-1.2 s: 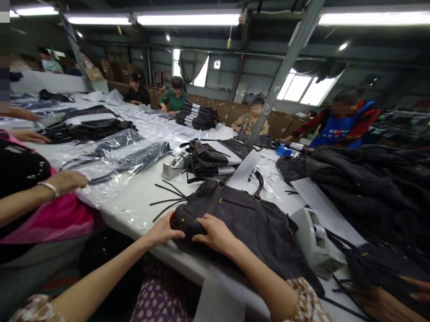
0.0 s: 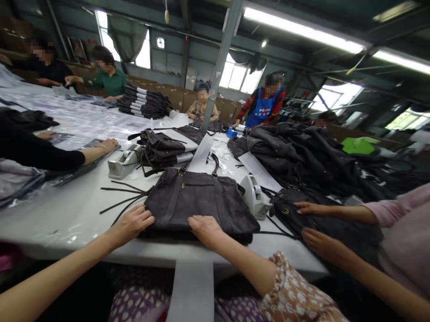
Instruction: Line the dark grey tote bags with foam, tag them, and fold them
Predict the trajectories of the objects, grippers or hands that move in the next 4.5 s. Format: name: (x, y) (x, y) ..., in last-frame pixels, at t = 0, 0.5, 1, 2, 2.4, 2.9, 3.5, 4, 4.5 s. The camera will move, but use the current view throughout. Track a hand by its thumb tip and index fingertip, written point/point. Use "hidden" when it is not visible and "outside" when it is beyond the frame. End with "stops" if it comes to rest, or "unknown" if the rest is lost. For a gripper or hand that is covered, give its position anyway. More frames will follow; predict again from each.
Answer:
left hand: (149, 219)/(150, 224) (143, 224)/(150, 225) (146, 241)/(157, 225) (149, 240)/(160, 224) (165, 229)/(165, 219) (179, 232)/(187, 216) (166, 233)/(173, 215) (169, 231)/(176, 212) (184, 232)/(185, 209)
right hand: (191, 228)/(191, 225) (246, 229)/(231, 223) (245, 244)/(236, 229) (199, 231)/(197, 215) unknown

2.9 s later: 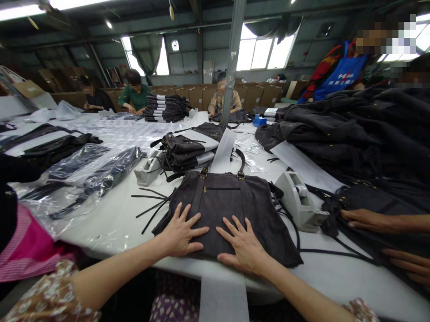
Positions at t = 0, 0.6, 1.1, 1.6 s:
left hand: (202, 249)/(210, 229) (190, 246)/(197, 225) (193, 245)/(199, 223) (208, 249)/(208, 220)

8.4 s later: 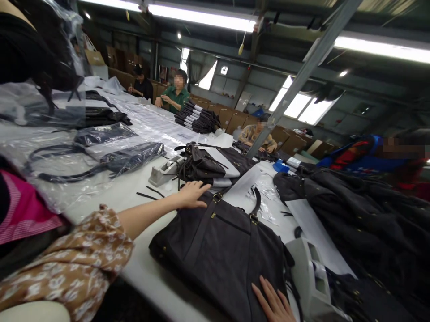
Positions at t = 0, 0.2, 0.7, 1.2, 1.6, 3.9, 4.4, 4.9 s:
white foam strip: (242, 188) (242, 188) (242, 188) (242, 188) (242, 188) (264, 181) (226, 242) (230, 237)
left hand: (203, 212)/(207, 193) (166, 263)/(200, 244) (175, 263)/(181, 250) outside/(316, 312) outside/(285, 313) unknown
right hand: outside/(253, 286) outside/(251, 286) outside/(250, 285) outside/(254, 289) outside/(253, 287) (263, 191)/(261, 193) (224, 305)/(222, 272) (230, 284)/(223, 268)

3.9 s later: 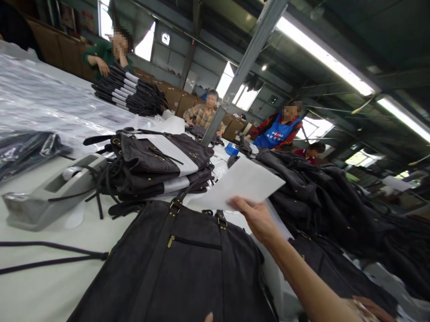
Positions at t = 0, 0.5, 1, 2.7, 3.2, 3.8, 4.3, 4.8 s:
white foam strip: (239, 186) (192, 292) (197, 295) (201, 318) (197, 317) outside outside outside
right hand: (235, 198)/(231, 198) outside outside (197, 246)/(198, 226) (189, 236)/(191, 219) outside outside outside

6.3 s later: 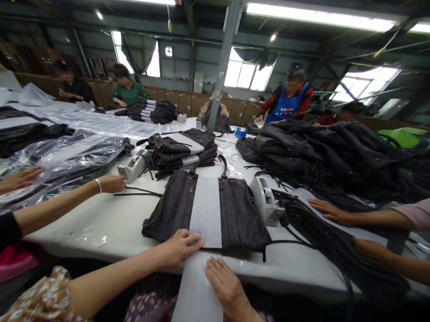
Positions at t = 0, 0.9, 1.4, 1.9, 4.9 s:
white foam strip: (206, 215) (206, 214) (208, 211) (209, 201) hidden
left hand: (186, 255)/(205, 243) (193, 252)/(200, 247) (195, 226)/(193, 230) (196, 223)/(195, 227) unknown
right hand: (216, 279)/(204, 271) (216, 254)/(209, 254) (213, 234)/(216, 224) (205, 227)/(201, 215) (284, 222)/(281, 227)

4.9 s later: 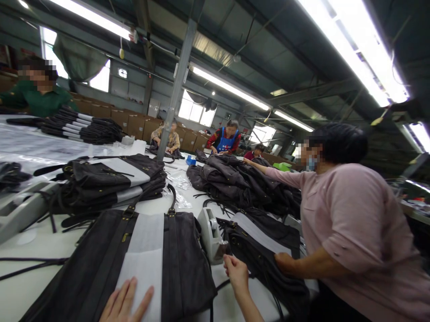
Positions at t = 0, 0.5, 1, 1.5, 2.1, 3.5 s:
piece of clear tape: (225, 254) (232, 262) (167, 267) (130, 245) (139, 241) hidden
right hand: (225, 253)/(223, 259) (229, 267)/(231, 279) (164, 270)/(167, 275) (136, 250)/(133, 247) (127, 254)/(135, 234) unknown

